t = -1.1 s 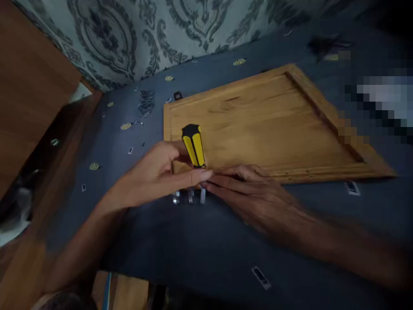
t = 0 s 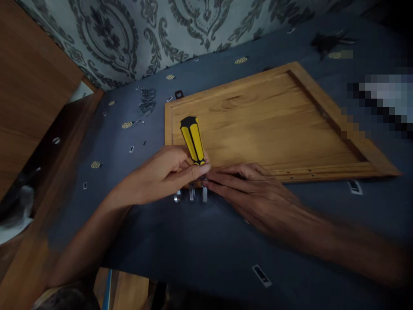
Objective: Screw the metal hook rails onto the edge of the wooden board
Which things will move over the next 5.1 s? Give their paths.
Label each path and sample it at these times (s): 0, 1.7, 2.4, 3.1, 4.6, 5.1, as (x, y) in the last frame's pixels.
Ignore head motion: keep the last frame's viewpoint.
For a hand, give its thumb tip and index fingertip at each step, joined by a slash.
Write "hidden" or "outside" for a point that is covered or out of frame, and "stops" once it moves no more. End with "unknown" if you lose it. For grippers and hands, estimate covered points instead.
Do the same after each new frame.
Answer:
left hand: (214, 168)/(203, 177) (217, 159)/(202, 151) (215, 155)/(194, 141) (209, 157)/(201, 125) (205, 150)/(206, 135) (203, 151)/(204, 136)
right hand: (226, 192)/(196, 183) (227, 190)/(203, 182) (228, 190)/(201, 183) (229, 189)/(202, 183) (234, 194)/(205, 190) (233, 193)/(206, 186)

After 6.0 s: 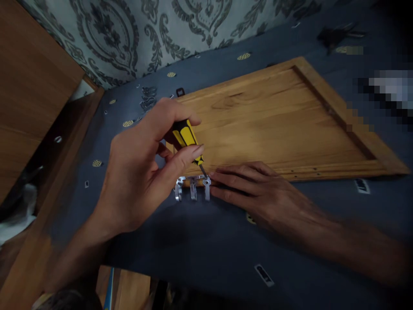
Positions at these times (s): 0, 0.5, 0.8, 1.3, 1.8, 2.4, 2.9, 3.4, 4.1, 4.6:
yellow and black screwdriver: (190, 145) (190, 145) (190, 144) (190, 145) (191, 145) (193, 148) (193, 146) (177, 134) (193, 146) (195, 147)
left hand: (208, 153)/(208, 131) (206, 153)/(203, 132) (212, 155)/(204, 132) (203, 150)/(209, 133) (202, 149)/(205, 133) (205, 148)/(225, 133) (209, 149)/(224, 130) (189, 138)/(185, 103) (199, 147)/(222, 129) (202, 150)/(228, 124)

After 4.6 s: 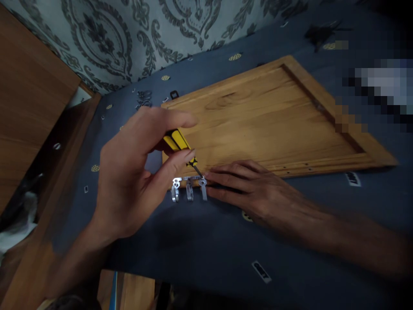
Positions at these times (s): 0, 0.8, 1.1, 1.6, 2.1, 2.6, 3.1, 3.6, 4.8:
left hand: (191, 152)/(210, 127) (180, 150)/(201, 108) (185, 151)/(201, 109) (191, 151)/(211, 117) (193, 152)/(214, 117) (198, 148)/(222, 125) (191, 150)/(212, 115) (191, 147)/(216, 122) (193, 152)/(214, 120)

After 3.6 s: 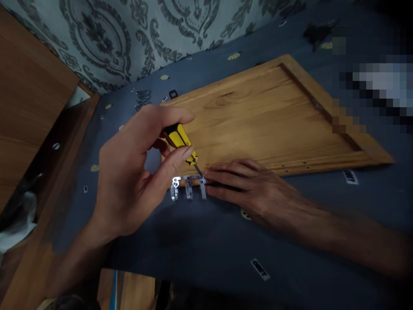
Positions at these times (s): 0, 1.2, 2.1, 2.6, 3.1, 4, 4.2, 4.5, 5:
left hand: (190, 146)/(214, 120) (192, 151)/(212, 118) (184, 146)/(196, 107) (190, 147)/(208, 120) (196, 154)/(218, 111) (189, 149)/(203, 114) (191, 152)/(212, 121) (198, 155)/(217, 121) (188, 151)/(199, 113)

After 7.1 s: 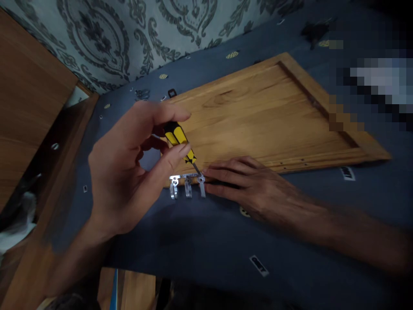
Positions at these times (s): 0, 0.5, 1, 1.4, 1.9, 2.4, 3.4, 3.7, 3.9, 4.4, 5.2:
yellow and black screwdriver: (182, 145) (184, 148) (183, 147) (182, 147) (188, 152) (192, 149) (180, 144) (183, 145) (184, 145) (184, 147) (184, 149)
left hand: (185, 146)/(201, 115) (191, 149)/(209, 122) unknown

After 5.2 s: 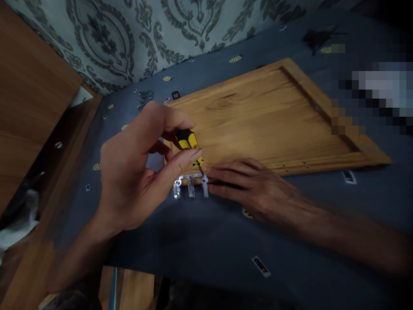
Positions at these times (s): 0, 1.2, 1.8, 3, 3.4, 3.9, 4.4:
yellow and black screwdriver: (192, 149) (192, 149) (193, 151) (195, 150) (153, 145) (189, 178) (192, 181)
left hand: (200, 152)/(202, 138) (194, 147)/(190, 136) (198, 152)/(195, 139) (194, 149)/(206, 135) (152, 114)/(164, 101) (199, 192)/(195, 173) (204, 195)/(195, 182)

